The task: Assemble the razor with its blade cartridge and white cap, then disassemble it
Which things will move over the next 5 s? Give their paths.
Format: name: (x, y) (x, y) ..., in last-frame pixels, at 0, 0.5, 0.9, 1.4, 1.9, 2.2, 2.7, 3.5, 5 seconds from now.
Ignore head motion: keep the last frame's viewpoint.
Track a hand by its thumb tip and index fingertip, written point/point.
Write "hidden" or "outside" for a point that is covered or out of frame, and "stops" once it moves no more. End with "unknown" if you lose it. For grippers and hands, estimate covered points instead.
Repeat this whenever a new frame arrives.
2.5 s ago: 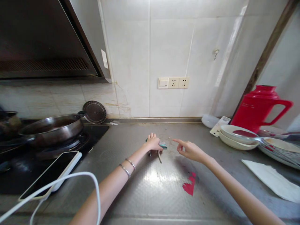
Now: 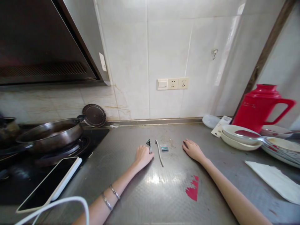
black and silver razor handle: (150, 149) (153, 143) (159, 143) (166, 149) (163, 153) (164, 153) (165, 152) (166, 150) (159, 146)
small dark blade cartridge: (148, 142) (153, 134) (160, 133) (164, 135) (158, 142) (158, 143) (158, 141) (152, 139) (149, 144)
left hand: (151, 153)/(149, 156) (154, 148)/(153, 151) (158, 149)/(160, 152) (155, 139)/(156, 145) (156, 134)/(163, 137) (157, 136)/(164, 139) (159, 140)/(161, 141) (151, 139)/(152, 140) (165, 154)/(165, 150)
right hand: (183, 146)/(183, 142) (177, 142)/(175, 138) (162, 137)/(157, 141) (164, 138)/(160, 141) (160, 143)/(158, 151) (160, 143)/(159, 152) (161, 143)/(160, 152) (164, 141)/(160, 145) (160, 142)/(159, 141)

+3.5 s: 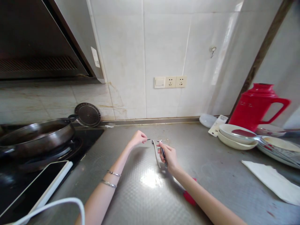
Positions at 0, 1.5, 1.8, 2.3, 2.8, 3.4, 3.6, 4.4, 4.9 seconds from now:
black and silver razor handle: (163, 153) (157, 149) (150, 144) (146, 142) (146, 134) (148, 134) (147, 135) (148, 138) (148, 138)
white toothbrush: (156, 154) (156, 154) (156, 154) (155, 155) (161, 127) (160, 127) (159, 130) stops
small dark blade cartridge: (148, 139) (146, 146) (146, 146) (146, 146) (146, 146) (146, 146) (146, 146) hidden hidden
left hand: (148, 140)/(148, 141) (162, 157)/(162, 151) (155, 149)/(154, 148) (151, 147)/(150, 146) (151, 139)/(148, 136) (150, 139)/(152, 136) (149, 139)/(151, 137) (149, 141)/(152, 140) (150, 142)/(152, 139)
right hand: (161, 142)/(157, 147) (157, 144)/(155, 142) (161, 143)/(160, 138) (155, 153)/(153, 142) (165, 132)/(162, 124) (171, 131)/(159, 126) (171, 134)/(158, 128) stops

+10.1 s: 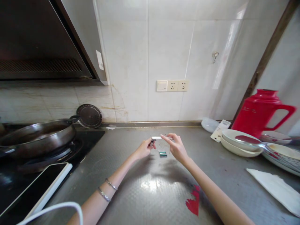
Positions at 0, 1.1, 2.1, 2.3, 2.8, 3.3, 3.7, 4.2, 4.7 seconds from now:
left hand: (152, 148)/(155, 146) (156, 146)/(154, 140) (157, 145)/(154, 141) (157, 146)/(154, 141) (157, 146)/(154, 141) (157, 145)/(154, 140) (156, 145)/(154, 141) (155, 142)/(152, 139) (150, 134)/(153, 141)
right hand: (172, 142)/(162, 136) (167, 140)/(164, 131) (160, 146)/(157, 137) (161, 146)/(158, 137) (160, 147)/(157, 137) (161, 146)/(157, 137) (161, 146)/(158, 136) stops

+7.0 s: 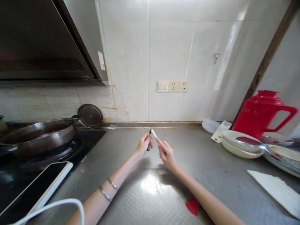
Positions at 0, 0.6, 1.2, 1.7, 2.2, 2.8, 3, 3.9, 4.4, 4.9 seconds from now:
black and silver razor handle: (149, 140) (151, 146) (150, 150) (150, 149) (150, 150) (150, 150) (150, 151) (152, 150) (151, 149) (151, 147)
white toothbrush: (157, 139) (160, 149) (156, 158) (157, 154) (156, 153) (157, 154) (153, 159) (160, 156) (164, 156) (169, 146)
left hand: (152, 135)/(152, 139) (154, 142)/(155, 146) (153, 146)/(152, 151) (153, 146)/(151, 151) (154, 147)/(152, 151) (154, 147)/(152, 152) (154, 146)/(153, 151) (155, 147)/(153, 152) (155, 150)/(156, 152) (152, 149)/(155, 147)
right hand: (160, 146)/(157, 137) (160, 148)/(156, 152) (157, 154)/(155, 161) (156, 154)/(156, 161) (155, 154)/(155, 161) (156, 155)/(156, 163) (154, 157)/(153, 165) (158, 157)/(157, 164) (164, 158)/(162, 161) (172, 151)/(167, 146)

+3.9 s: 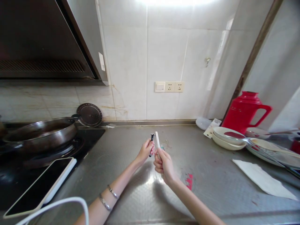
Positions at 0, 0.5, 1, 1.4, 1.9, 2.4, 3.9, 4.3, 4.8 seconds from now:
white toothbrush: (159, 148) (163, 148) (167, 140) (164, 138) (161, 142) (165, 141) (167, 142) (166, 144) (166, 144)
right hand: (158, 149)/(157, 155) (163, 149)/(161, 152) (169, 143)/(165, 140) (165, 139)/(162, 138) (163, 141)/(159, 140) (165, 143)/(162, 141) (167, 144)/(163, 141) stops

